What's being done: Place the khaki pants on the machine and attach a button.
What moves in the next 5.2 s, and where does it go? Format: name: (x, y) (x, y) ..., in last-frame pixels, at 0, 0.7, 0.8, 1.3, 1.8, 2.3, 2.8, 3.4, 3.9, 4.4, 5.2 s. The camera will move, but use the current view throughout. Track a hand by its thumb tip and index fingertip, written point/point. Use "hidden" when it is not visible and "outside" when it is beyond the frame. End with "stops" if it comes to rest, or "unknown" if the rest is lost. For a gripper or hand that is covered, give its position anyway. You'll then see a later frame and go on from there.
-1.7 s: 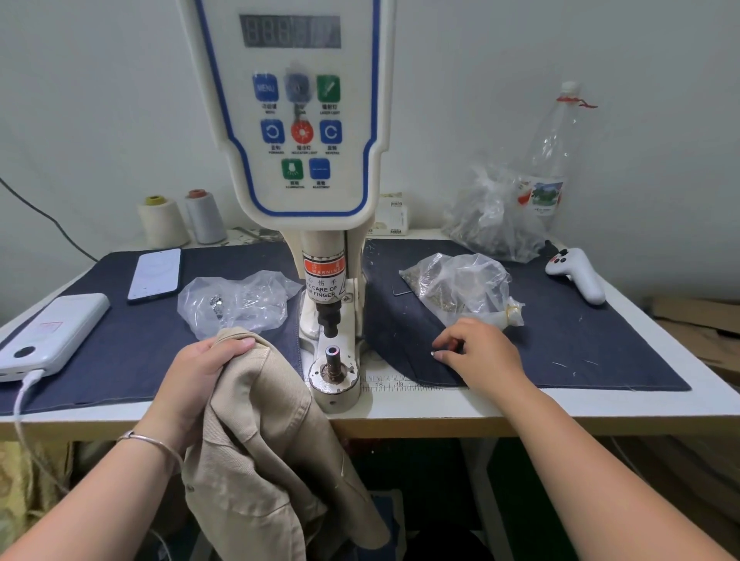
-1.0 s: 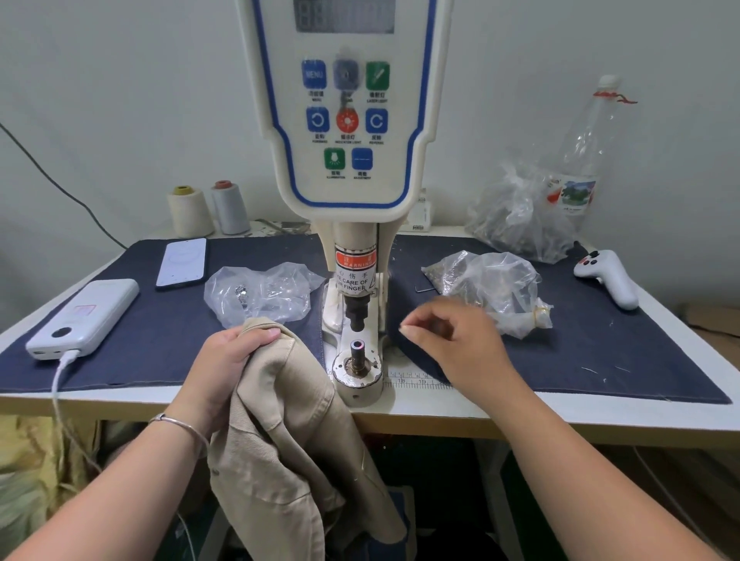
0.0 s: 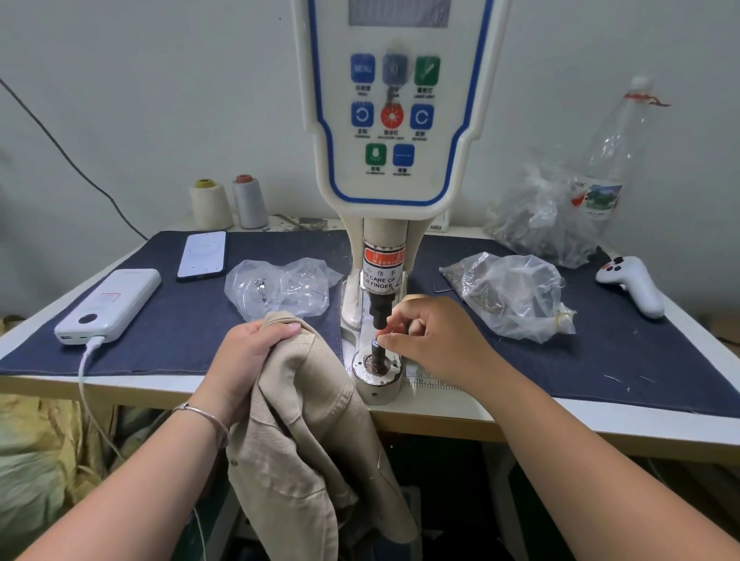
khaki pants: (308, 440) (302, 493) (311, 494) (369, 508) (408, 484) (395, 435) (395, 442) (394, 440) (390, 444) (389, 445) (382, 439)
left hand: (298, 325)/(303, 332) (341, 376)/(312, 413) (341, 364)/(325, 414) (375, 380)/(376, 417) (363, 420)/(385, 403) (346, 314)/(343, 333) (348, 323)/(319, 350) (346, 328)/(321, 355) (339, 331)/(322, 357) (331, 333)/(336, 342) (332, 333)/(336, 343)
right hand: (375, 336)/(383, 338) (372, 428)/(376, 404) (363, 459)/(346, 381) (466, 496)/(391, 448) (446, 379)/(417, 379) (409, 302)/(431, 329) (411, 316)/(441, 347) (412, 320)/(439, 354) (414, 328)/(439, 358) (419, 325)/(433, 346) (421, 328)/(439, 351)

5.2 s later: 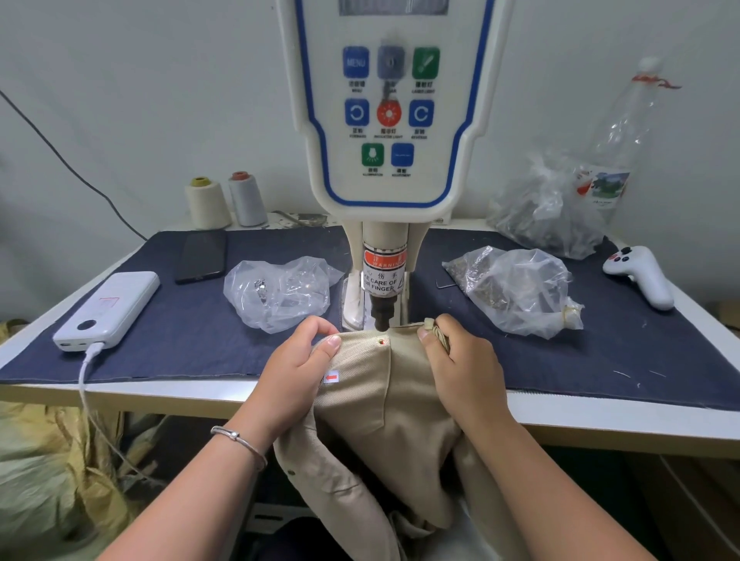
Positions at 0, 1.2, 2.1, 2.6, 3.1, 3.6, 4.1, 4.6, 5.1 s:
khaki pants: (387, 442) (386, 476) (409, 523) (439, 507) (411, 476) (332, 445) (323, 431) (319, 427) (321, 434)
left hand: (333, 335)/(338, 344) (338, 369)/(351, 381) (322, 426)/(399, 420) (394, 446)/(417, 397) (372, 374)/(389, 382) (322, 360)/(314, 381) (331, 355)/(303, 362) (327, 349)/(312, 365) (333, 357)/(316, 369)
right hand: (424, 327)/(444, 351) (425, 361)/(407, 379) (522, 497)/(493, 465) (455, 399)/(445, 364) (420, 360)/(437, 351) (539, 300)/(511, 296) (510, 301)/(513, 298) (514, 301)/(509, 299) (535, 293)/(536, 301)

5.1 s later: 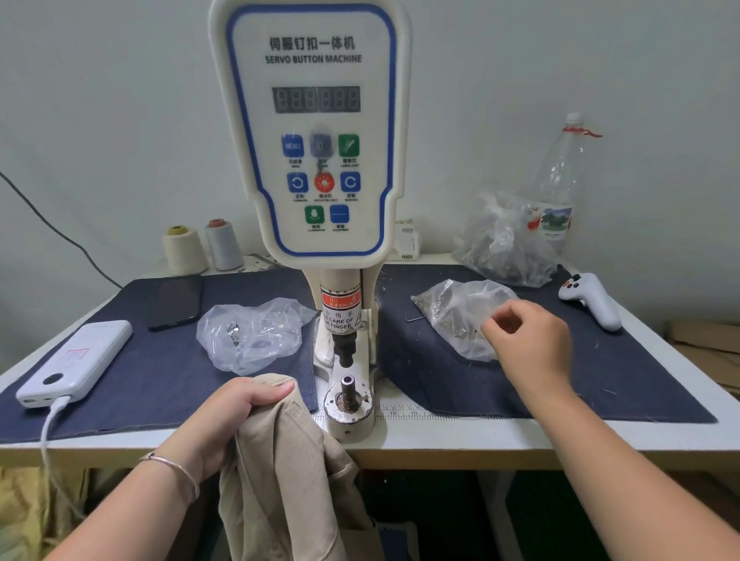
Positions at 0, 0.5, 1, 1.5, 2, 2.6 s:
khaki pants: (289, 474) (289, 489) (289, 488) (288, 490) (290, 490) (274, 490)
left hand: (301, 395)/(285, 408) (296, 391)/(284, 411) (296, 390)/(283, 412) (296, 391)/(284, 411) (296, 389)/(286, 412) (287, 390)/(289, 394)
right hand: (490, 322)/(490, 329) (347, 373)/(351, 376) (345, 377)/(349, 378) (348, 375)/(342, 377) (352, 378)/(343, 373) (255, 321)/(241, 312)

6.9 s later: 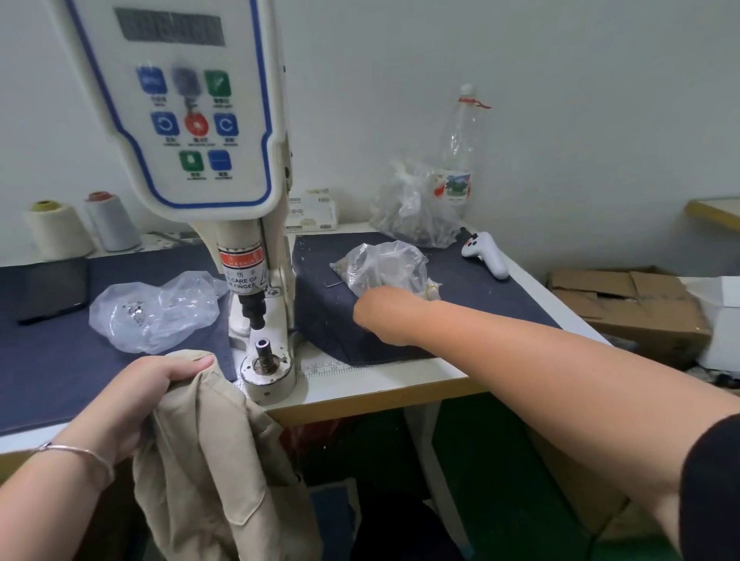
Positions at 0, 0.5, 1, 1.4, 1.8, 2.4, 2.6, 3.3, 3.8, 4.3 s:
khaki pants: (222, 465) (222, 465) (222, 467) (219, 467) (224, 475) (223, 478) (222, 478) (219, 485) (214, 489) (211, 491)
small silver button backing: hidden hidden hidden (377, 331) (374, 334) (368, 320) (321, 319) (258, 339) stops
right hand: (385, 316)/(378, 326) (386, 312)/(381, 323) (374, 317)/(370, 329) (389, 314)/(382, 312) (371, 329)/(377, 326) (368, 317)/(369, 322) (322, 317)/(322, 320) (259, 337)/(260, 335) (262, 340)/(255, 336) (313, 371)/(302, 372)

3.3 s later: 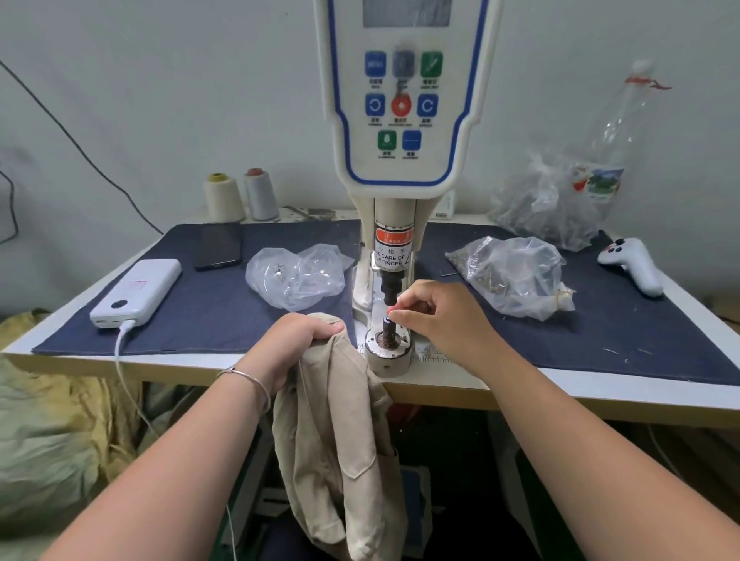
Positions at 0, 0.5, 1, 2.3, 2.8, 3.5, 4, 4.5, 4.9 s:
khaki pants: (339, 437) (336, 439) (337, 440) (412, 427) (408, 408) (411, 402) (410, 407) stops
left hand: (341, 331)/(340, 339) (338, 333)/(345, 338) (345, 334)/(341, 342) (364, 329)/(353, 353) (364, 297)/(339, 318) (360, 312)/(323, 339) (357, 312)/(325, 335) (357, 309)/(326, 331) (353, 311)/(351, 315)
right hand: (388, 313)/(390, 311) (391, 317)/(387, 312) (438, 355)/(431, 353) (436, 310)/(427, 322) (435, 288)/(470, 309) (433, 303)/(465, 331) (431, 308)/(465, 335) (427, 309)/(457, 334) (425, 309)/(456, 334)

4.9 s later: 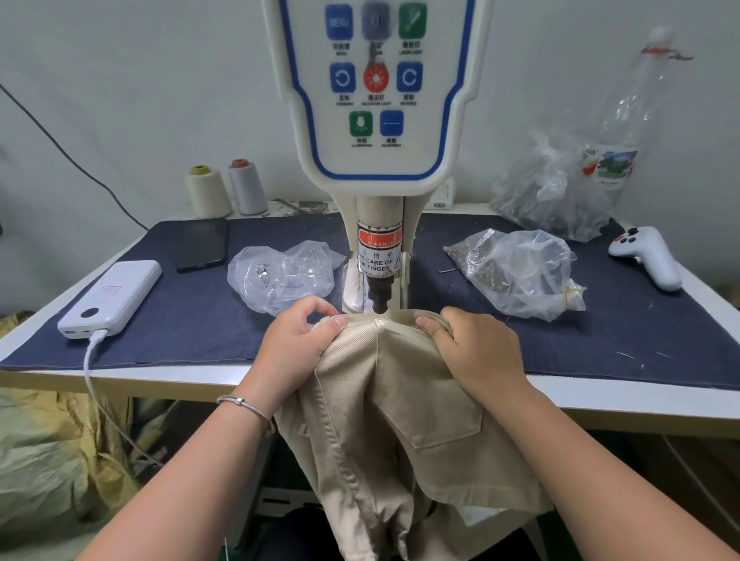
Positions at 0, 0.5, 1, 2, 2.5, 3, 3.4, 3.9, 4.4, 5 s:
left hand: (342, 316)/(339, 320) (340, 319)/(337, 328) (347, 325)/(339, 335) (343, 326)/(337, 337) (345, 308)/(339, 336) (342, 317)/(353, 312) (350, 312)/(359, 332) (355, 315)/(358, 330) (353, 317)/(339, 340) (354, 320)/(350, 341)
right hand: (420, 313)/(454, 340) (421, 312)/(445, 337) (424, 314)/(449, 340) (425, 321)/(452, 342) (410, 302)/(453, 332) (418, 316)/(402, 311) (426, 303)/(431, 333) (423, 313)/(459, 337) (426, 319)/(457, 346) (430, 321)/(461, 348)

